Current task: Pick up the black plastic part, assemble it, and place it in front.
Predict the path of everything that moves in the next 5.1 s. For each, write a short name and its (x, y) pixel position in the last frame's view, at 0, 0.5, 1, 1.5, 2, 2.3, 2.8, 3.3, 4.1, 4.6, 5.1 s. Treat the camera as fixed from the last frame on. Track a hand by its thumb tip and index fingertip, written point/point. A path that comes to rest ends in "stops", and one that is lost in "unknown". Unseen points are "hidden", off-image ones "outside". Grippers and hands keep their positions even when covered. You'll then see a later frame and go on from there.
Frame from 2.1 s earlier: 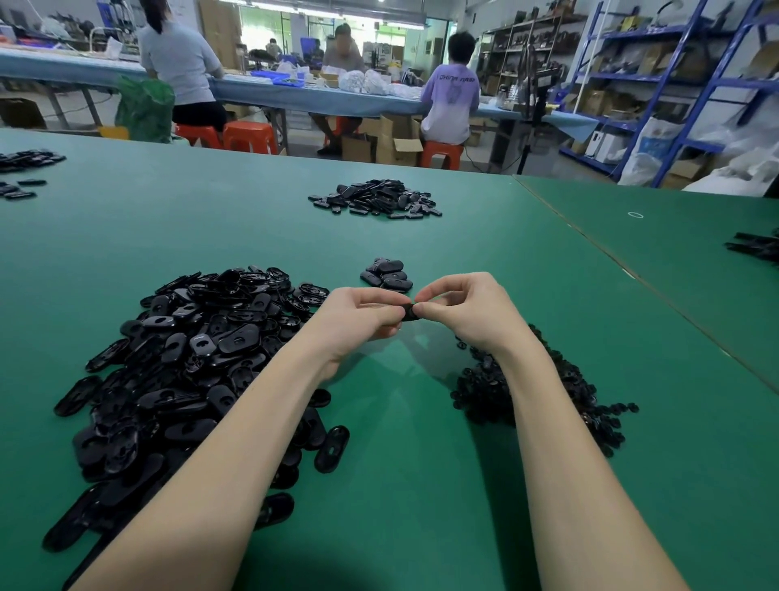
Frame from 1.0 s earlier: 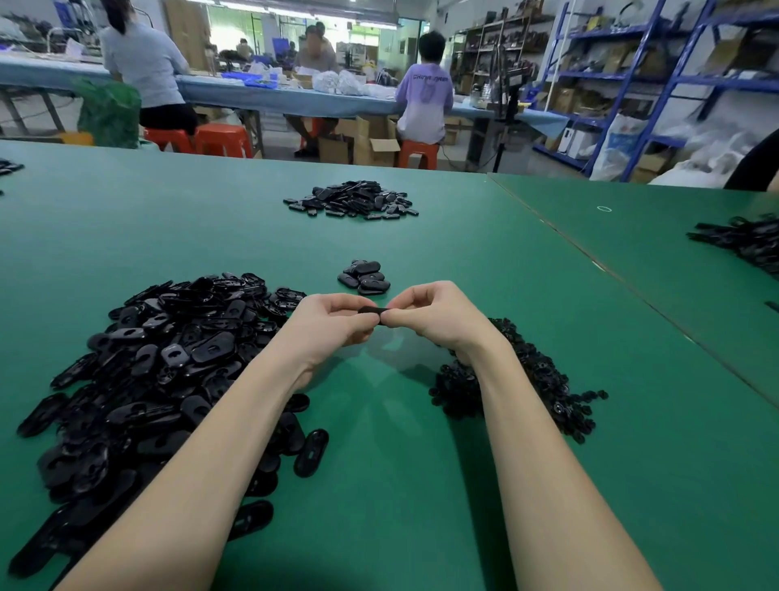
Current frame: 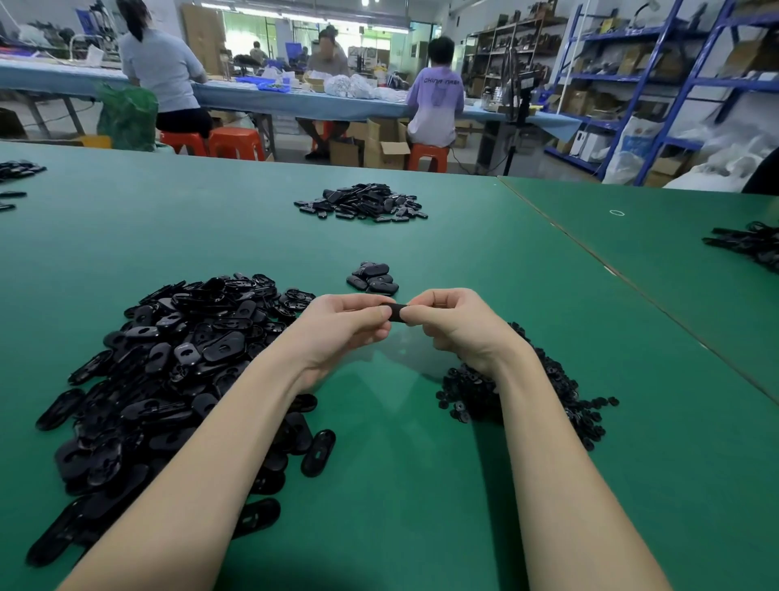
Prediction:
black oval plastic shell: (396, 312) (397, 309) (386, 314) (382, 309) (386, 265) (378, 270) hidden hidden hidden hidden hidden
black oval plastic shell: (302, 402) (302, 402) (302, 402) (302, 402) (302, 402) (302, 402) (302, 402) (294, 390) (394, 328) (391, 328) (384, 328)
small round black plastic insert: hidden hidden hidden hidden hidden hidden hidden (441, 337) (442, 336) (443, 336) (412, 316)
left hand: (387, 314)/(394, 308) (386, 308)/(393, 302) (386, 324)/(385, 315) (381, 320)/(380, 303) (388, 268)/(380, 265) (385, 263)/(367, 264) (324, 271)/(337, 285) (336, 280)/(349, 291) (397, 335)/(384, 325) (385, 344)/(380, 322) (378, 339)/(377, 323)
right hand: (398, 315)/(408, 315) (397, 314)/(400, 313) (391, 322)/(402, 321) (392, 313)/(401, 310) (409, 305)/(411, 312) (403, 308)/(402, 314) (351, 346)/(354, 348) (305, 398)/(315, 383) (424, 329)/(418, 321) (448, 345)/(446, 341) (416, 313)/(413, 316)

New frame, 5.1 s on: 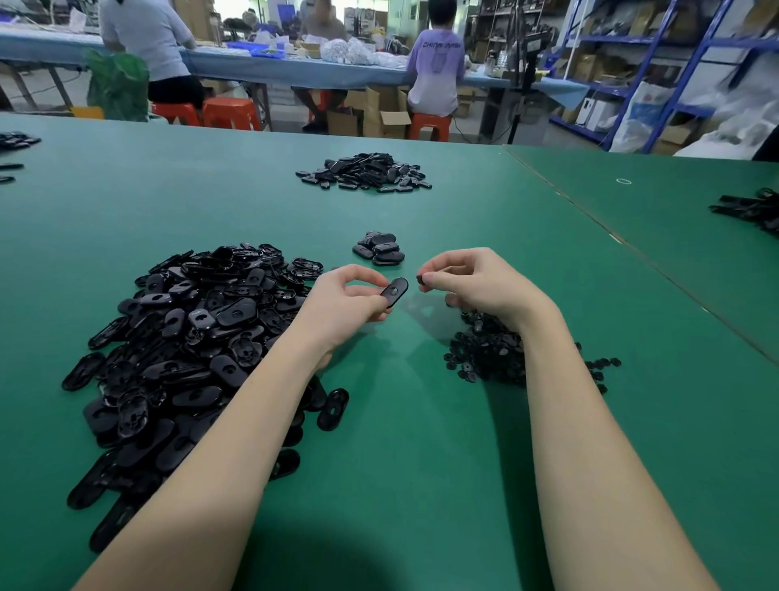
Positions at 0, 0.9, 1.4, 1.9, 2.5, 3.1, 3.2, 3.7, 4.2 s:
black oval plastic shell: (393, 292) (393, 285) (388, 288) (384, 291) (377, 283) (380, 280) (385, 277) (392, 221) (376, 235)
small round black plastic insert: (421, 280) (397, 283) hidden hidden hidden hidden hidden hidden hidden
left hand: (386, 304)/(385, 289) (389, 291)/(391, 278) (378, 291)/(384, 284) (382, 293)/(382, 286) (379, 289)/(378, 281) (382, 287)/(381, 277) (388, 287)/(387, 272) (401, 222)/(388, 220) (385, 226)/(374, 219)
right hand: (424, 278)/(421, 281) (400, 281)/(400, 284) (388, 281)/(397, 275) (390, 292)/(397, 291) (387, 290)/(393, 287) (391, 288)/(398, 284) (396, 280)/(402, 276) (405, 277)/(407, 282) (400, 288)/(401, 292)

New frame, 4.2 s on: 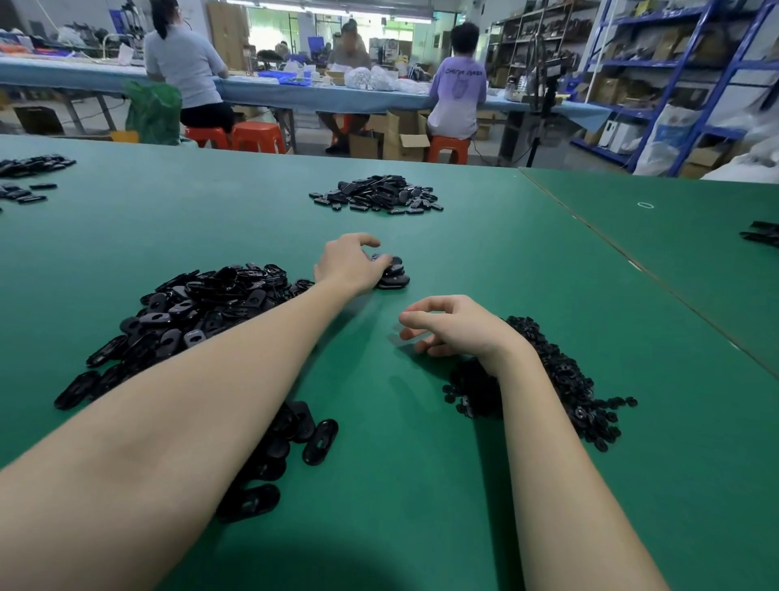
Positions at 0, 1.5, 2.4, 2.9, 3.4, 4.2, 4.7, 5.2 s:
black oval plastic shell: hidden (345, 321) (403, 324) (402, 323) (400, 320) (388, 305) (386, 295) (385, 296)
small round black plastic insert: hidden hidden hidden (454, 363) (434, 357) stops
left hand: (390, 250)/(380, 242) (349, 305)/(350, 303) (392, 327)/(393, 312) (393, 324)/(390, 310) (394, 323)/(389, 309) (379, 315)/(376, 294) (391, 308)/(381, 288) (387, 311)/(382, 290)
right hand: (400, 313)/(401, 318) (393, 322)/(396, 326) (459, 363)/(456, 358) (455, 366)/(455, 357) (430, 320)/(437, 326) (410, 301)/(410, 296) (398, 295)/(401, 294) (391, 300)/(397, 297)

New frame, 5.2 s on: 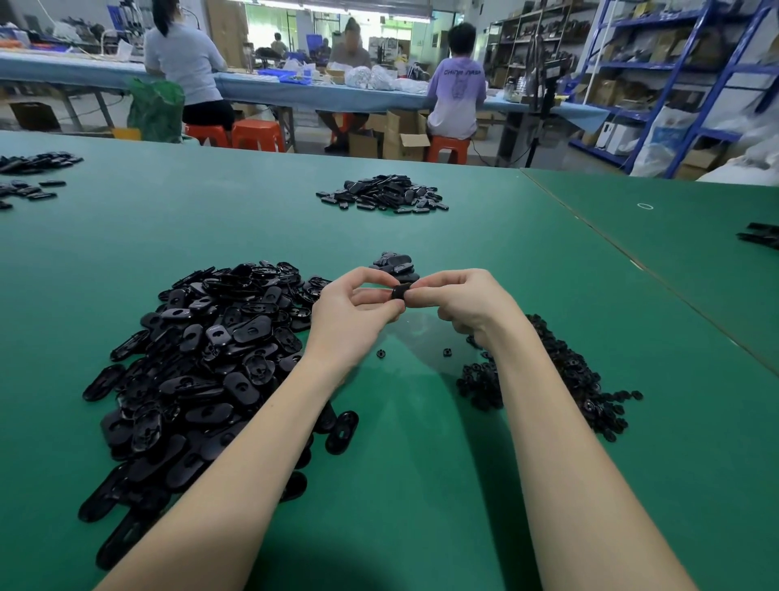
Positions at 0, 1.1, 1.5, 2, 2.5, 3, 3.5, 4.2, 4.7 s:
black oval plastic shell: (400, 292) (389, 299) (391, 300) (390, 305) (398, 294) hidden hidden hidden hidden
left hand: (402, 307)/(398, 287) (392, 309)/(386, 300) (393, 311)/(389, 300) (393, 314)/(390, 302) (393, 296)/(394, 286) (391, 275)/(393, 275) (396, 267)/(391, 275) (384, 290)/(386, 303) (381, 288)/(387, 312)
right hand: (405, 297)/(412, 294) (397, 306)/(406, 304) (398, 307)/(407, 304) (398, 310)/(407, 308) (422, 307)/(424, 311) (413, 318)/(417, 325) (408, 320)/(414, 326) (335, 401)/(331, 381) (334, 403)/(332, 380)

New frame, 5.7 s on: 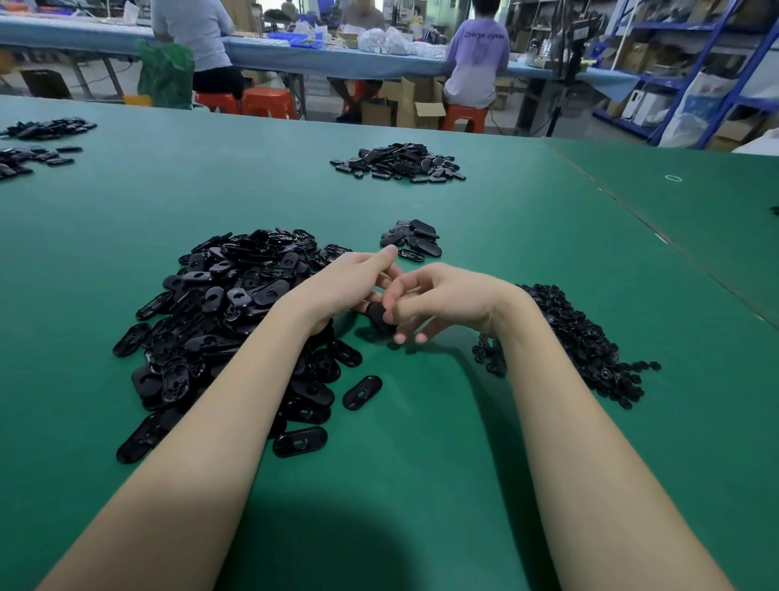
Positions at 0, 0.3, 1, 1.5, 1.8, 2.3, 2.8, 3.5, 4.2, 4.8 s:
black oval plastic shell: (380, 318) (406, 274) (390, 263) (405, 264) (400, 266) (404, 259) (407, 259) (406, 259) (401, 260) (399, 267)
small round black plastic insert: (397, 320) (397, 320) (410, 302) (415, 266) (413, 258) (415, 257) hidden hidden hidden hidden
left hand: (394, 246)/(403, 284) (395, 261)/(405, 267) (379, 264)/(388, 258) (397, 279)/(405, 263) (404, 278)/(400, 255) (402, 267)/(400, 249) (405, 271)/(405, 249) (403, 268)/(404, 249) (402, 270)/(397, 256) (404, 277)/(404, 266)
right hand: (391, 319)/(389, 314) (411, 269)/(412, 269) (411, 301)/(412, 302) (415, 266)/(422, 260) (413, 263)/(418, 260) (417, 261)/(419, 257) (415, 262)/(420, 258) (407, 256)/(414, 258) (412, 263)/(414, 258) (410, 273)/(418, 271)

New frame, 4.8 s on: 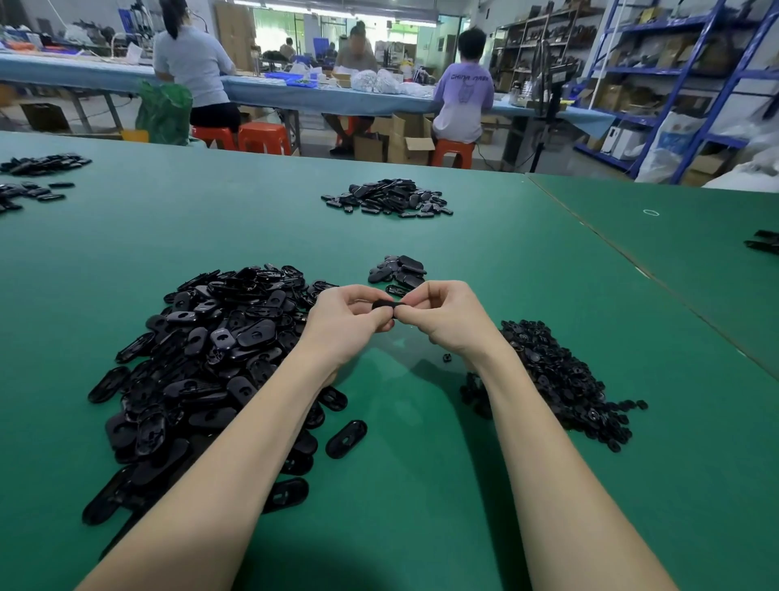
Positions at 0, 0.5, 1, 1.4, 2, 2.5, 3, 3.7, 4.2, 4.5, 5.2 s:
black oval plastic shell: (330, 397) (330, 397) (330, 397) (330, 397) (325, 395) (391, 329) (405, 319) (405, 320) (404, 314) (393, 304) (395, 303)
small round black plastic insert: hidden hidden hidden hidden hidden hidden hidden hidden hidden (431, 313) (413, 310)
left hand: (390, 316)/(391, 305) (386, 310)/(392, 297) (390, 279)/(396, 269) (408, 288)/(409, 291) (382, 287)/(383, 324) (387, 301)/(399, 317) (402, 320)/(407, 306) (395, 318)/(401, 305) (396, 324)/(388, 309) (397, 309)/(395, 299) (397, 309)/(392, 291)
right hand: (397, 312)/(405, 310) (404, 295)/(403, 306) (429, 313)/(440, 334) (400, 320)/(411, 332) (325, 406)/(340, 378) (400, 332)/(398, 324) (452, 344)/(454, 339) (465, 364)/(472, 350) (468, 355)/(477, 352) (431, 310)/(432, 316) (419, 310)/(415, 308)

